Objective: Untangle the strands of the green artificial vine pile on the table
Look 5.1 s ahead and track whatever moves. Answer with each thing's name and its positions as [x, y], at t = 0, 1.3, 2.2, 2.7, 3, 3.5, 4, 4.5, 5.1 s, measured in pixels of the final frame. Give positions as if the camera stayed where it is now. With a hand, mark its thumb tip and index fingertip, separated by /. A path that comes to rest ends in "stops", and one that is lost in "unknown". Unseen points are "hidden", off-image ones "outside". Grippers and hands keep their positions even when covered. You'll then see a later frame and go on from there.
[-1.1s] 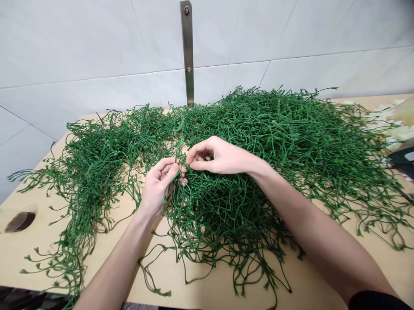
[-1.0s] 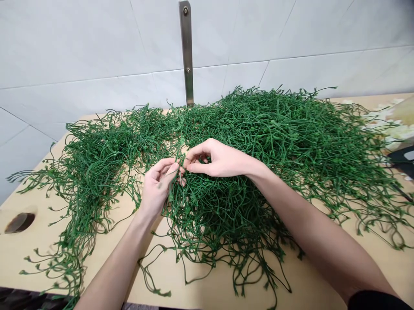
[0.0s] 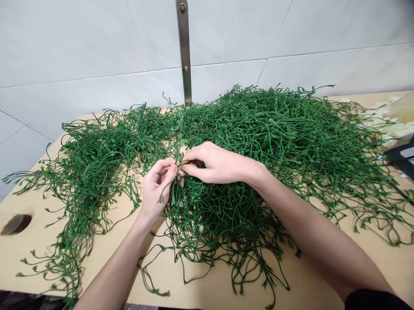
long branched green vine sprig: [177, 155] [181, 161] [178, 146] [179, 148] [180, 148] [188, 148] [189, 152] [185, 157] [185, 156]
left hand: [180, 166]/[179, 167] [180, 165]/[178, 171] [180, 166]/[178, 152] [185, 167]/[179, 171] [191, 176]/[183, 170] [192, 177]/[185, 173] [193, 173]/[182, 177] [189, 171]/[183, 175] [187, 169]/[181, 174]
right hand: [188, 168]/[196, 178] [198, 155]/[191, 162] [183, 169]/[189, 180] [185, 170]/[195, 177] [189, 173]/[197, 181] [188, 173]/[199, 182] [189, 176]/[203, 184] [190, 172]/[199, 180] [195, 170]/[194, 181]

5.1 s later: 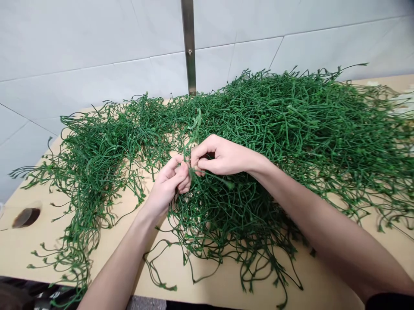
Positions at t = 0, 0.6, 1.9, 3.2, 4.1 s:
long branched green vine sprig: [190, 150] [181, 150] [184, 150] [183, 154] [173, 158]
left hand: [193, 164]/[186, 169] [187, 159]/[181, 165] [190, 160]/[188, 176] [190, 163]/[189, 161] [184, 163]/[177, 162]
right hand: [201, 164]/[201, 177] [187, 173]/[196, 175] [194, 167]/[200, 178] [191, 164]/[191, 170] [198, 161]/[191, 171]

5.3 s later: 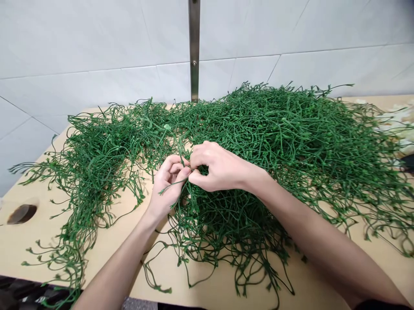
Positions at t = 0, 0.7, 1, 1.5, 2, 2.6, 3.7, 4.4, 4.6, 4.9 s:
long branched green vine sprig: [181, 158] [176, 160] [177, 158] [173, 158] [176, 158] [180, 155] [195, 147] [199, 142] [195, 144] [200, 142]
left hand: [192, 167]/[186, 165] [188, 164]/[179, 163] [188, 165]/[182, 163] [186, 166]/[180, 167] [184, 164]/[178, 159] [181, 164]/[181, 162] [192, 169]/[190, 170] stops
right hand: [194, 172]/[206, 177] [190, 167]/[199, 174] [192, 166]/[196, 174] [199, 165]/[194, 179] [184, 170]/[194, 176] [189, 169]/[192, 175] [195, 170]/[205, 182] [203, 168]/[207, 178] [204, 170]/[211, 175] [200, 171]/[203, 177]

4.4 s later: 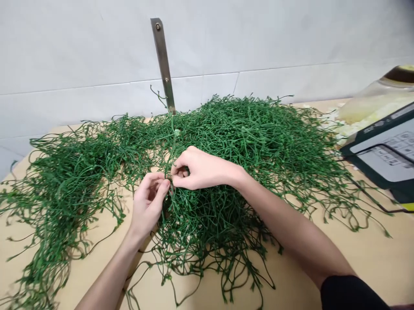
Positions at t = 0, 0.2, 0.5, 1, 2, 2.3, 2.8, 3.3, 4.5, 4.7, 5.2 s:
long branched green vine sprig: [173, 155] [169, 158] [173, 156] [173, 156] [162, 161] [163, 155] [171, 158] [165, 160] [194, 143] [194, 137] [196, 138]
left hand: [171, 182]/[165, 180] [171, 182]/[168, 181] [169, 182]/[166, 180] [171, 184]/[167, 183] [167, 181]/[160, 182] [168, 182]/[163, 182] [172, 183]/[164, 185] [165, 178]/[161, 178] [189, 156]/[185, 158] [188, 159]/[184, 161] [189, 159]/[184, 163]
right hand: [177, 180]/[183, 189] [179, 181]/[186, 186] [175, 183]/[179, 188] [172, 184]/[179, 187] [166, 186]/[178, 193] [169, 178]/[179, 187] [170, 184]/[183, 187] [177, 172]/[180, 180] [185, 168]/[192, 173] [185, 162]/[193, 171] [191, 167]/[192, 174]

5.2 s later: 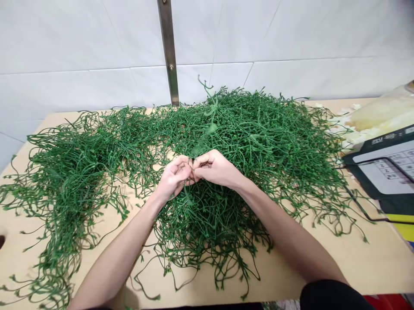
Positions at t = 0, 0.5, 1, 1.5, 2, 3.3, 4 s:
long branched green vine sprig: [202, 145] [194, 138] [199, 147] [206, 150] [201, 146] [205, 141] [216, 125]
left hand: [194, 168]/[188, 168] [193, 152]/[187, 151] [199, 156]/[196, 157] [203, 161]/[201, 159] [211, 158]/[196, 163] [196, 157]/[195, 157] [194, 153]/[192, 153]
right hand: [195, 174]/[196, 182] [193, 163]/[193, 170] [195, 166]/[199, 170] [202, 168]/[207, 176] [198, 172]/[213, 175] [202, 162]/[204, 169] [200, 165]/[201, 174]

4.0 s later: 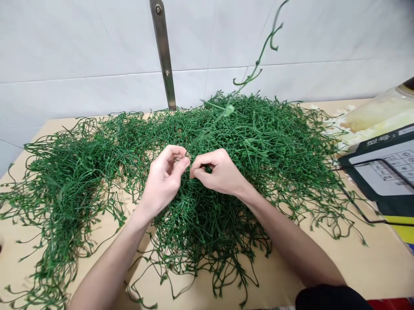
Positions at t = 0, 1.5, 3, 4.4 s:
small tangled clump of green vines: hidden [138, 183] [129, 165] [176, 167]
left hand: [189, 159]/[187, 159] [143, 173]/[148, 165] [125, 155]/[130, 139] [165, 154]/[174, 142]
right hand: [196, 170]/[197, 180] outside [135, 161]/[131, 149] [179, 151]/[179, 156]

